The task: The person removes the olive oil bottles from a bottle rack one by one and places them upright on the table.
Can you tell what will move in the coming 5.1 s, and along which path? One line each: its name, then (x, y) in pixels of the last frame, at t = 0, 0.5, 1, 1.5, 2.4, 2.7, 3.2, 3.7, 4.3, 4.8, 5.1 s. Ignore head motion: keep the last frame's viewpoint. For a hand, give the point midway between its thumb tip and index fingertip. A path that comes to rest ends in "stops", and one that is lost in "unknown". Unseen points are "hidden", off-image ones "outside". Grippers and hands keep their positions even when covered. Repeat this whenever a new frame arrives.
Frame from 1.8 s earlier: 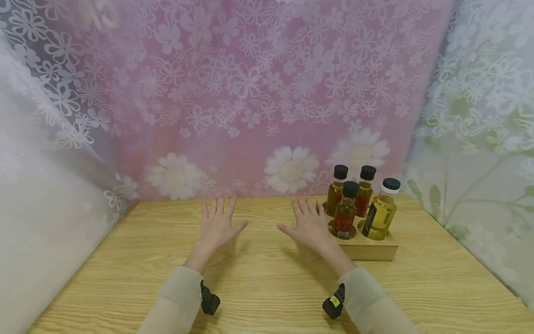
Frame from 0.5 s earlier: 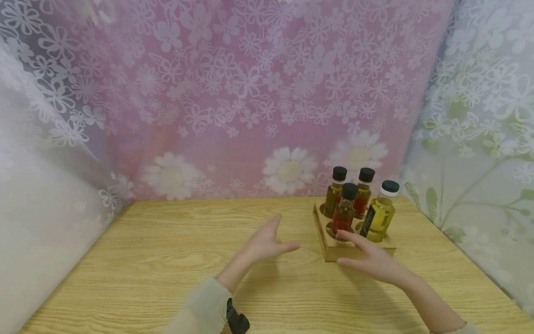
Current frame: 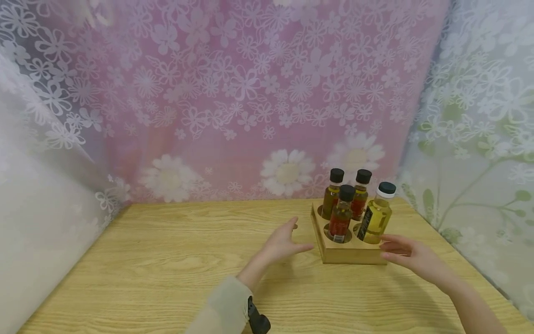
wooden bottle rack: (353, 238) (353, 238) (353, 238) (353, 239) (352, 239) (347, 240) (335, 239) (320, 239) (307, 239) (297, 238) (295, 238)
small red-label olive oil bottle: (340, 217) (340, 217) (340, 217) (340, 217) (339, 218) (335, 219) (323, 218) (307, 218) (293, 218) (282, 217) (280, 217)
small red-label olive oil bottle: (331, 197) (331, 197) (331, 197) (331, 197) (331, 197) (327, 197) (315, 197) (301, 197) (288, 196) (277, 196) (276, 196)
large yellow olive oil bottle: (375, 217) (375, 217) (375, 217) (375, 217) (375, 217) (371, 218) (357, 217) (342, 217) (327, 217) (316, 215) (313, 215)
small red-label olive oil bottle: (359, 198) (359, 198) (359, 198) (359, 198) (358, 198) (354, 198) (342, 198) (327, 198) (314, 197) (303, 197) (301, 197)
left hand: (311, 228) (324, 229) (333, 234) (334, 231) (333, 232) (328, 232) (316, 232) (302, 232) (289, 232) (278, 232) (276, 232)
right hand: (385, 244) (397, 236) (385, 238) (382, 236) (380, 234) (377, 235) (365, 234) (350, 234) (337, 233) (326, 232) (323, 232)

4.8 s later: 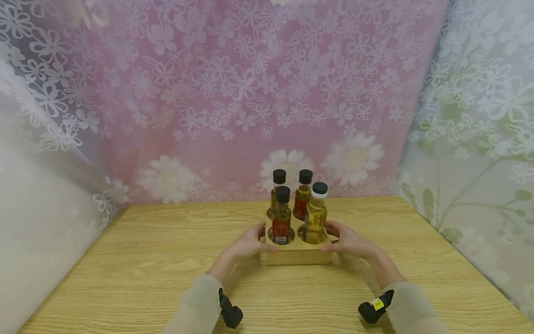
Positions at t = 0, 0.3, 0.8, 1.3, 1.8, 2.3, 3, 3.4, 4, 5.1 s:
small red-label olive oil bottle: (281, 218) (278, 218) (279, 219) (278, 219) (278, 219) (278, 218) (277, 218) (273, 205) (239, 207) (185, 207)
left hand: (277, 233) (275, 233) (274, 233) (274, 233) (274, 213) (286, 208) (288, 210) (282, 196) (248, 196) (191, 195)

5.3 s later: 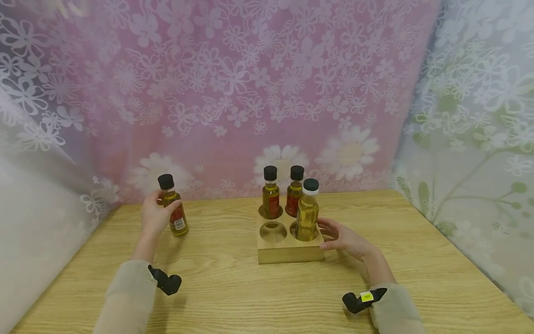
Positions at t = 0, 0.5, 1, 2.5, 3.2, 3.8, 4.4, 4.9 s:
left hand: (180, 195) (176, 195) (170, 197) (248, 188) (269, 185) (279, 189) (279, 189) (278, 181)

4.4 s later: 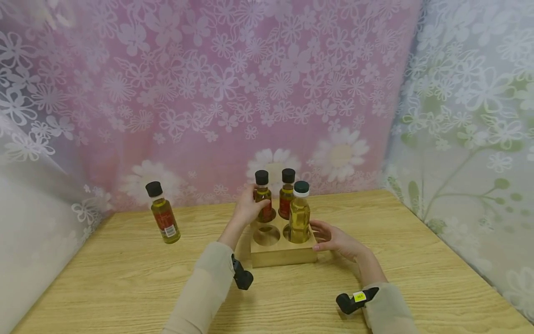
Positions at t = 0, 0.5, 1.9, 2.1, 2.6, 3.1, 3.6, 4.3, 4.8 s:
small red-label olive oil bottle: (263, 199) (261, 193) (207, 202) (202, 205) (197, 210) stops
left hand: (271, 192) (270, 183) (215, 190) (211, 194) (204, 198) (202, 200) (198, 199) (211, 199) (241, 200)

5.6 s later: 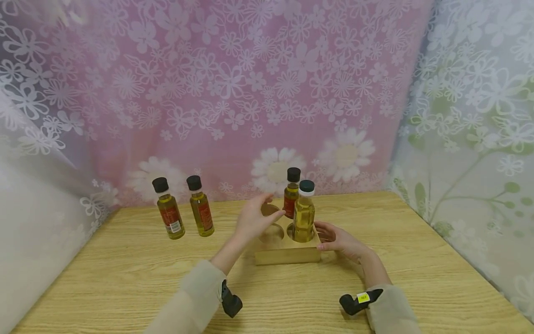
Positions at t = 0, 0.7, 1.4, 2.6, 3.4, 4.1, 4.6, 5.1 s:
large yellow olive oil bottle: (304, 214) (304, 214) (304, 214) (292, 203) (232, 205) (182, 222) (158, 227) (156, 227)
left hand: (286, 202) (306, 203) (311, 204) (298, 189) (237, 194) (185, 206) (162, 211) (158, 211)

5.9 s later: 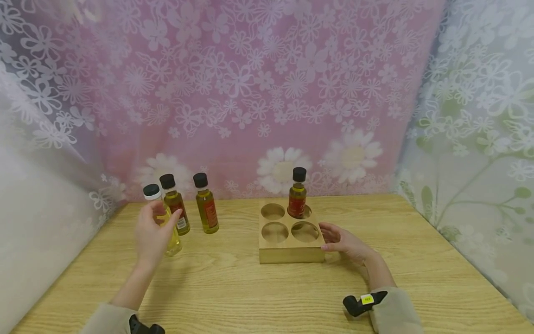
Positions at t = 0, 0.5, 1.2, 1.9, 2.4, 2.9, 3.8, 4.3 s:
left hand: (179, 207) (217, 199) (260, 196) (287, 184) (296, 182) (303, 185) (307, 190) (306, 185)

